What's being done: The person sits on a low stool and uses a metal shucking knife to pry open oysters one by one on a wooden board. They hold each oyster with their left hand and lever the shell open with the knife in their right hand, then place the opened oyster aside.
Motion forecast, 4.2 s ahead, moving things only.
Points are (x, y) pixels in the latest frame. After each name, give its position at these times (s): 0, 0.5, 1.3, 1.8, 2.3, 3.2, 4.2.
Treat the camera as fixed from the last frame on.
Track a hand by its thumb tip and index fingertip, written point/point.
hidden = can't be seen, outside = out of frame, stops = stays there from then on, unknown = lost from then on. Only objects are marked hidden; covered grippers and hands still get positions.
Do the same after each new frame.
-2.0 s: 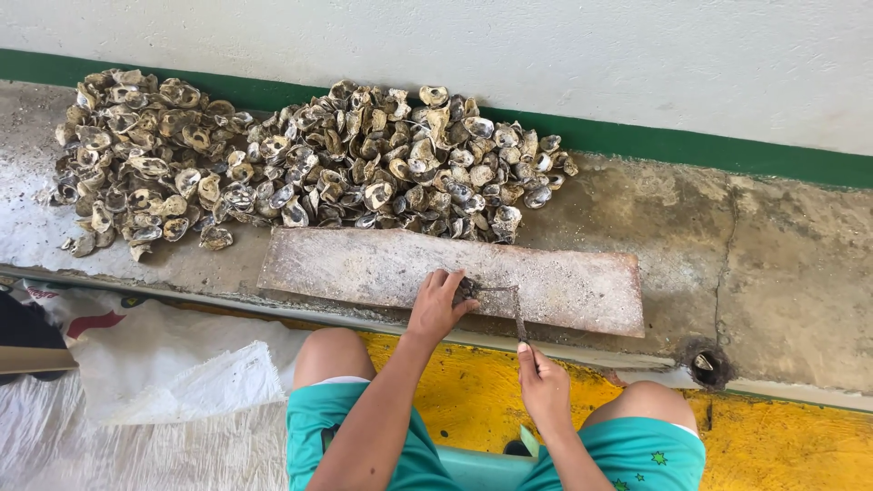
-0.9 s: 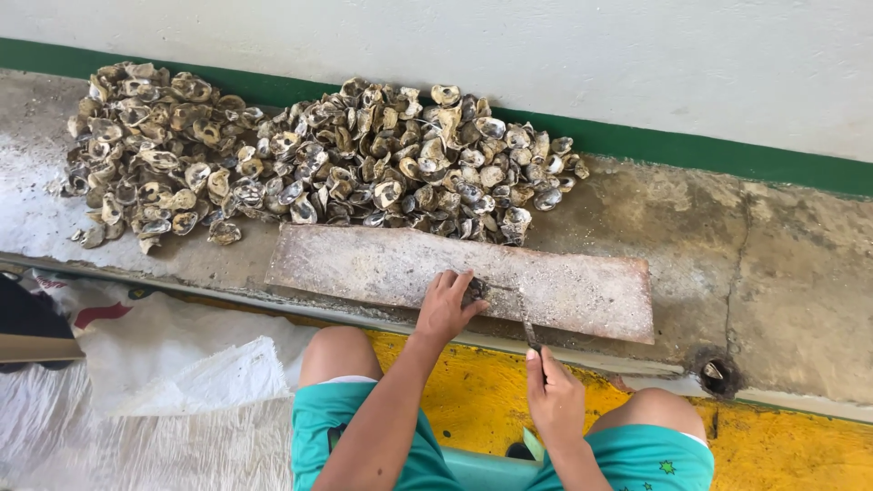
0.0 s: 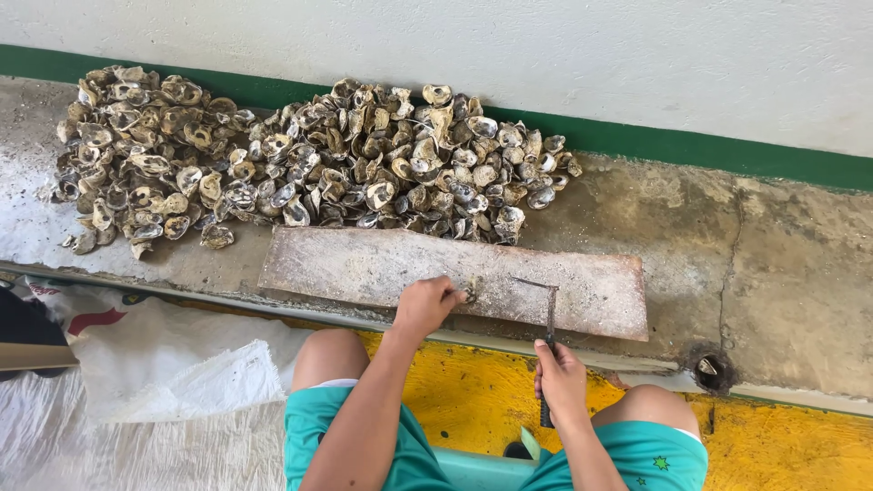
L-shaped metal shucking knife with black handle: (550, 338) (549, 338) (548, 332) (517, 341) (518, 346) (497, 324) (523, 313)
gray and white oyster shell: (465, 292) (452, 254) (470, 279) (474, 293) (473, 289) stops
left hand: (463, 294)/(450, 293) (447, 261)/(450, 274) (458, 279)/(458, 287) (461, 287)/(452, 295) (478, 303)/(462, 292) (465, 299)/(462, 291) (467, 298)/(463, 290)
right hand: (539, 343)/(535, 352) (536, 343)/(535, 354) (550, 338)/(538, 345) (510, 351)/(523, 350) (511, 352)/(510, 365) (499, 335)/(501, 340) (521, 326)/(511, 327)

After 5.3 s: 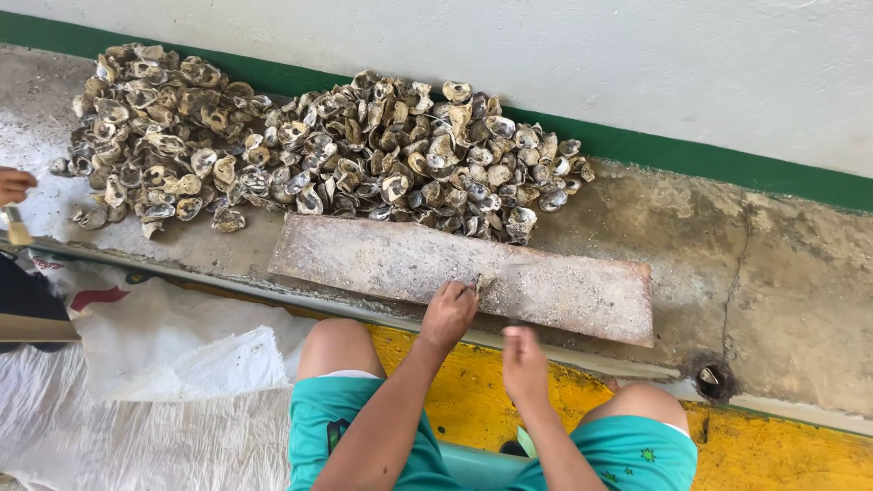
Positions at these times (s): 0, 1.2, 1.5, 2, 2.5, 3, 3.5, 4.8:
L-shaped metal shucking knife with black handle: (516, 322) (551, 330) (548, 331) (544, 332) (544, 332) (543, 335) (568, 347) (566, 349)
gray and white oyster shell: (482, 285) (487, 274) (485, 264) (486, 264) (486, 265) (511, 285) (499, 277) (511, 289)
left hand: (476, 296)/(473, 291) (472, 280)/(472, 282) (475, 271)/(481, 274) (474, 270)/(495, 270) (472, 271)/(496, 272) (492, 285)/(497, 286) (489, 282)/(484, 272) (503, 300)/(495, 291)
right hand: (511, 333)/(509, 331) (538, 333)/(541, 340) (531, 334)/(542, 340) (526, 335)/(540, 338) (526, 334)/(540, 338) (524, 335)/(537, 338) (551, 351)/(560, 347) (550, 350)/(551, 363)

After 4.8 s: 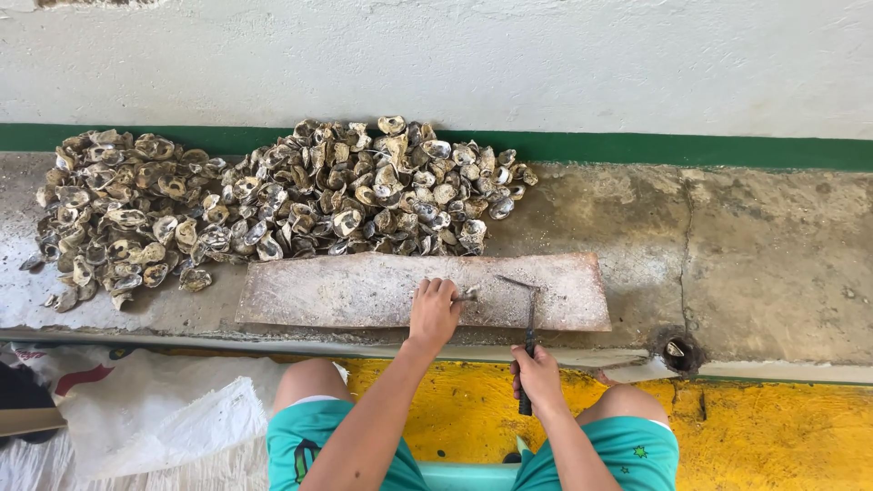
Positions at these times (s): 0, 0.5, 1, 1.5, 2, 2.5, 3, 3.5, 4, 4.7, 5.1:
L-shaped metal shucking knife with black handle: (529, 342) (512, 353) (468, 340) (453, 363) (542, 317) (502, 350) (517, 356) (535, 332) (547, 302) (534, 349) (537, 349)
gray and white oyster shell: (467, 293) (393, 254) (397, 315) (387, 307) (388, 314) (380, 308) (387, 308) (390, 309) (385, 314) (465, 298) (460, 295)
left hand: (461, 305)/(452, 298) (399, 266)/(388, 274) (397, 325)/(385, 330) (389, 316)/(379, 322) (389, 322)/(376, 329) (382, 316)/(373, 322) (389, 317)/(379, 322) (392, 318)/(381, 324) (388, 321)/(377, 328) (451, 294)/(449, 292) (468, 308)/(445, 291)
right hand: (514, 346)/(517, 359) (513, 361)/(500, 378) (465, 342)/(453, 360) (451, 368)/(439, 384) (536, 315)/(524, 325) (493, 355)/(481, 367) (513, 362)/(499, 373) (523, 336)/(510, 351) (539, 303)/(528, 309) (527, 354)/(522, 368) (522, 356)/(525, 370)

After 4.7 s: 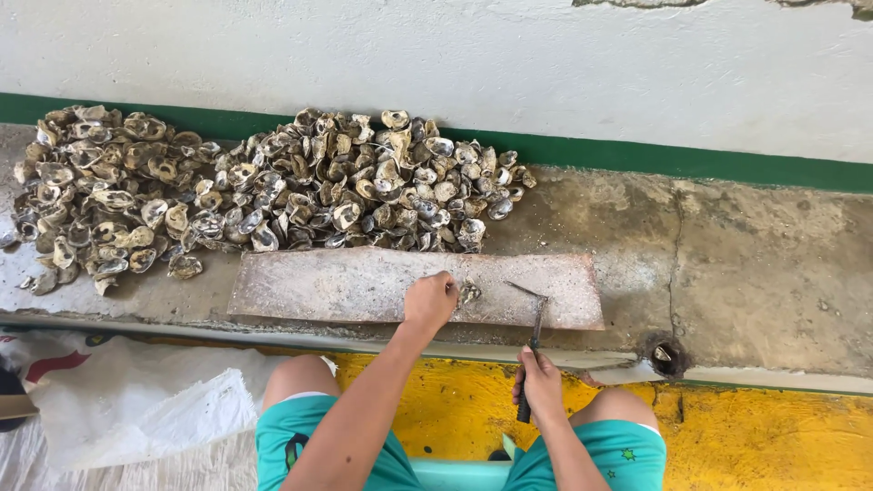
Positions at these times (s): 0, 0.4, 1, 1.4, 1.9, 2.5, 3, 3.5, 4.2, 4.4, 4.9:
L-shaped metal shucking knife with black handle: (533, 345) (536, 344) (537, 342) (536, 343) (537, 342) (538, 343) (537, 344) (527, 352) (542, 343) (533, 345) (480, 364)
gray and white oyster shell: (468, 292) (463, 289) (465, 294) (441, 264) (410, 264) stops
left hand: (453, 288)/(451, 285) (471, 303)/(447, 285) (476, 291)/(465, 283) (437, 250)/(431, 263) (403, 257)/(387, 264) (366, 281)/(334, 262) (385, 318)/(322, 273) stops
right hand: (527, 350)/(521, 363) (522, 351)/(523, 365) (522, 350)/(523, 364) (520, 349)/(521, 362) (520, 350)/(522, 361) (522, 353)/(518, 362) (521, 356)/(513, 366) (504, 359)/(499, 371) (516, 344)/(512, 360) (512, 349)/(510, 364) (471, 369)/(464, 389)

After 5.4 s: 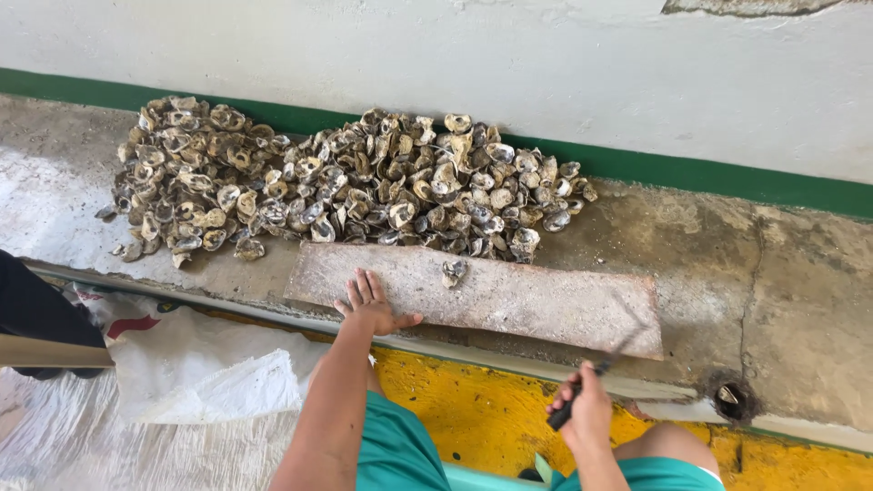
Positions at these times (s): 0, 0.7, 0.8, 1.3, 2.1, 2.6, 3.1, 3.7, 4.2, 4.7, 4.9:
L-shaped metal shucking knife with black handle: (597, 370) (574, 364) (571, 366) (574, 366) (570, 362) (572, 364) (573, 368) (558, 368) (537, 372) stops
gray and white oyster shell: (453, 273) (453, 273) (451, 274) (430, 264) stops
round brownish oyster shell: hidden hidden hidden hidden hidden hidden (488, 292) (494, 311) (496, 307) (491, 309) (489, 309)
left hand: (423, 318)/(368, 272) (463, 251)/(437, 252) (472, 275)/(442, 270) (453, 239)/(443, 231) (466, 235)/(469, 228) (462, 236)/(457, 236) (485, 299)/(481, 297) (494, 323)/(481, 305) (490, 322)/(484, 295) (491, 321)/(479, 303) (490, 322)/(479, 302)
right hand: (593, 365)/(579, 380) (555, 363)/(547, 378) (553, 363)/(545, 378) (553, 366)/(546, 379) (549, 360)/(540, 375) (551, 363)/(543, 378) (552, 366)/(544, 380) (553, 379)/(541, 391) (528, 386)/(536, 399) stops

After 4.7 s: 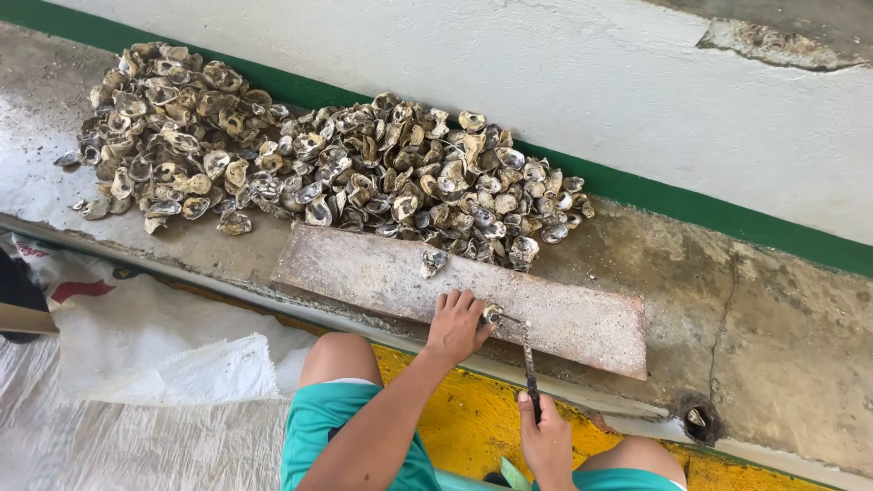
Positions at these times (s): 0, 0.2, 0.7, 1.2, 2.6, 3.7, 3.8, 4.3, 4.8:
L-shaped metal shucking knife with black handle: (531, 382) (527, 381) (526, 379) (526, 380) (551, 380) (528, 378) stops
round brownish oyster shell: (492, 315) (490, 315) (488, 313) (490, 314) (478, 277) (489, 313) stops
left hand: (491, 328)/(481, 308) (490, 328)/(480, 306) (487, 326)/(485, 304) (489, 326)/(486, 303) (464, 276)/(484, 281) (487, 323)/(485, 301) stops
right hand: (522, 395)/(528, 409) (519, 395)/(525, 409) (525, 394)/(526, 409) (525, 394)/(531, 415) (552, 388)/(535, 408) (526, 392)/(529, 413) stops

